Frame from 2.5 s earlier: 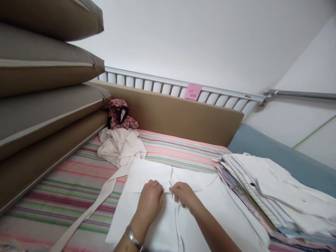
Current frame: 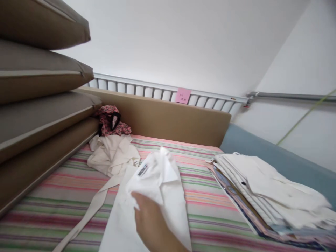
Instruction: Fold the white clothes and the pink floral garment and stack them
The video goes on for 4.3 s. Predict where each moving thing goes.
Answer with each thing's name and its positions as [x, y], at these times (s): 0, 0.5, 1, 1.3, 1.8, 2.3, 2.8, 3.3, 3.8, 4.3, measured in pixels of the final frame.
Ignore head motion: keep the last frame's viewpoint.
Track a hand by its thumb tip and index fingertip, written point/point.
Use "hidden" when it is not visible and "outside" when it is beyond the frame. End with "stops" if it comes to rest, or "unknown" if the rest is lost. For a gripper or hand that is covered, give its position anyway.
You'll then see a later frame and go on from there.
white collared shirt with dark label: [155, 193] [145, 205] [142, 210] [148, 215] [148, 213] [151, 212] [152, 212] [195, 229] [207, 243] [200, 234]
right hand: [141, 210]/[134, 195] [123, 229]/[114, 213] [157, 199]/[155, 190] [163, 204]/[164, 191] [161, 209]/[161, 195] [173, 186]/[173, 183] [169, 179]/[168, 176] [249, 238]/[237, 229] [232, 207]/[228, 203] [211, 192]/[209, 195]

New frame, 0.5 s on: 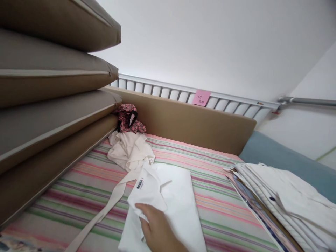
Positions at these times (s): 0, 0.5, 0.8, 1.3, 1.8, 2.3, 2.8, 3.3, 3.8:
white collared shirt with dark label: [165, 203] [162, 207] [166, 213] [165, 212] [169, 211] [169, 211] [214, 238] outside [221, 243]
right hand: [145, 221]/[137, 205] [178, 199]/[174, 190] [181, 205]/[181, 193] [178, 210]/[178, 197] [190, 189]/[189, 186] [186, 181]/[185, 178] outside/[263, 247] [260, 222]/[254, 218] [232, 202]/[230, 205]

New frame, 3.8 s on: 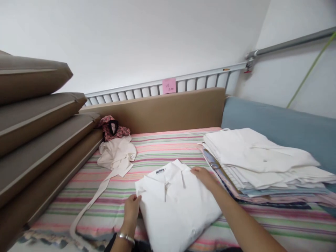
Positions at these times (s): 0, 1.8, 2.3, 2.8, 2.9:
white collared shirt with dark label: [176, 203] [190, 205] [208, 205] [286, 172] [290, 142]
left hand: [142, 194]/[141, 200] [155, 194]/[152, 196] unknown
right hand: [191, 171]/[191, 174] [220, 238]/[214, 227] [243, 244]/[228, 216] outside/[332, 133] outside/[332, 106]

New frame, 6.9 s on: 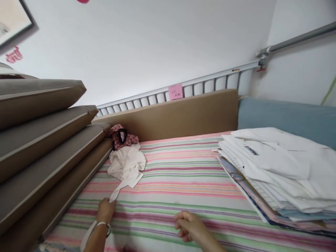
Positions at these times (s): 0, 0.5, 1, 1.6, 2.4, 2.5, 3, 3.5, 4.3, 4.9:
cream-white blouse with long ties: [127, 165] [148, 192] [181, 199] [166, 194] [165, 200] [165, 201] [173, 204] [173, 206] [186, 216] [193, 218]
left hand: [116, 198]/[114, 199] [208, 242]/[209, 247] [138, 231]/[140, 227] [186, 205]/[183, 207] [197, 232]/[194, 233] [205, 242]/[200, 246] [164, 212]/[160, 220] [169, 216]/[164, 213] outside [198, 251]/outside

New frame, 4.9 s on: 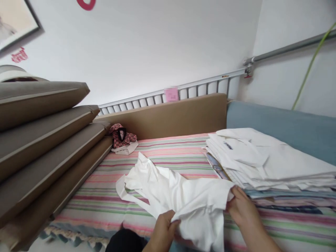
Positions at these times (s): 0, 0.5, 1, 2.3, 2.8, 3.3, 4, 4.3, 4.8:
cream-white blouse with long ties: [176, 195] [188, 137] [145, 178] [148, 192] [150, 187] [154, 188] [150, 177] [142, 176] [135, 175]
left hand: [178, 219]/[182, 223] [215, 128]/[217, 133] [112, 180]/[113, 179] [110, 220]/[112, 223] unknown

